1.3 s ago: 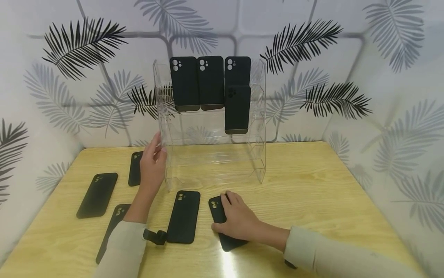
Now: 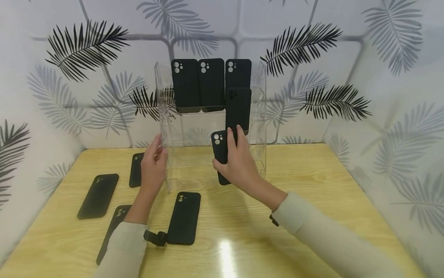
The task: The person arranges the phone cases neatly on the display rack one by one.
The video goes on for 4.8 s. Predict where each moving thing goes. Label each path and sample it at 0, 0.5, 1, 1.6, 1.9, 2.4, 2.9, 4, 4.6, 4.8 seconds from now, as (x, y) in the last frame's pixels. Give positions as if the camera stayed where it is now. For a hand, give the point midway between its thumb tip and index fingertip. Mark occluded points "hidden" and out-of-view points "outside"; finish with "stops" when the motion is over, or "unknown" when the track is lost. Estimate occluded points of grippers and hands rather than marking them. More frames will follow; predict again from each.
black phone case: (225, 158) (221, 141) (218, 113) (213, 106) (214, 107) (213, 111) stops
right hand: (222, 144) (218, 129) (215, 103) (211, 97) (210, 97) (210, 103) (210, 105) (196, 141) (188, 193) (185, 199)

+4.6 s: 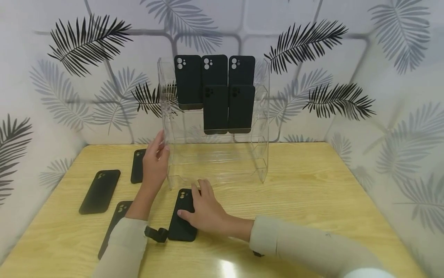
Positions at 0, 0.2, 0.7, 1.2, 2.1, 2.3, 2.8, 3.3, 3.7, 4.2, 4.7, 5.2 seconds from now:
black phone case: (185, 215) (185, 215) (193, 216) (195, 218) (201, 216) (205, 214) (203, 208) (201, 191) (200, 152) (194, 116) (191, 103) (190, 107)
right hand: (190, 191) (187, 196) (191, 203) (189, 200) (193, 200) (193, 197) (193, 190) (192, 173) (194, 136) (192, 103) (192, 90) (189, 92)

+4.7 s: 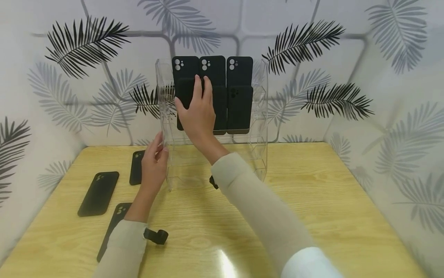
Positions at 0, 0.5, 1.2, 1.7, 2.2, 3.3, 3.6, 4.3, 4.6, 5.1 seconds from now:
left hand: (169, 140) (169, 139) (169, 139) (169, 139) (169, 140) (169, 140) (169, 140) (158, 155) (153, 175) (148, 202)
right hand: (190, 91) (187, 93) (186, 99) (187, 100) (220, 109) (265, 127) stops

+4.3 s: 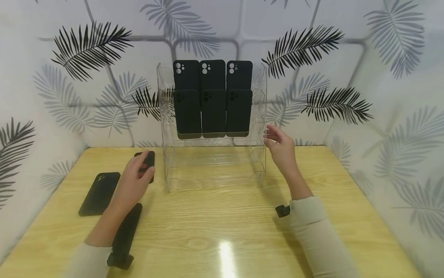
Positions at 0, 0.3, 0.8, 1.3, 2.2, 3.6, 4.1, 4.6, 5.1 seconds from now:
black phone case: (125, 232) (125, 232) (125, 232) (123, 229) (125, 230) (162, 184) (189, 166) (210, 154) (230, 135)
left hand: (158, 156) (153, 176) (148, 202) (149, 206) (146, 205) (176, 163) (201, 147) (219, 135) (235, 121)

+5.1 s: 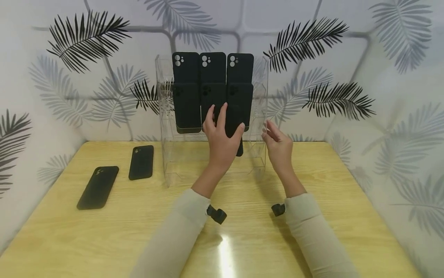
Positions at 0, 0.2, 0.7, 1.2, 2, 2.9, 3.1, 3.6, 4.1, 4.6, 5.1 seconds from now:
left hand: (235, 116) (239, 115) (242, 117) (244, 121) (239, 120) (193, 153) (173, 156) (133, 162) (127, 169) (127, 168) (124, 166)

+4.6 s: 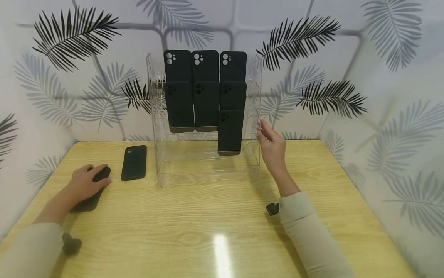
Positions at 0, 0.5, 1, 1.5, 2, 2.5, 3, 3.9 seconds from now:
black phone case: (90, 189) (90, 188) (93, 182) (105, 166) (143, 152) (169, 141) (193, 128) (206, 132)
left hand: (119, 169) (116, 166) (119, 158) (126, 143) (159, 130) (184, 121) (201, 109) (216, 117)

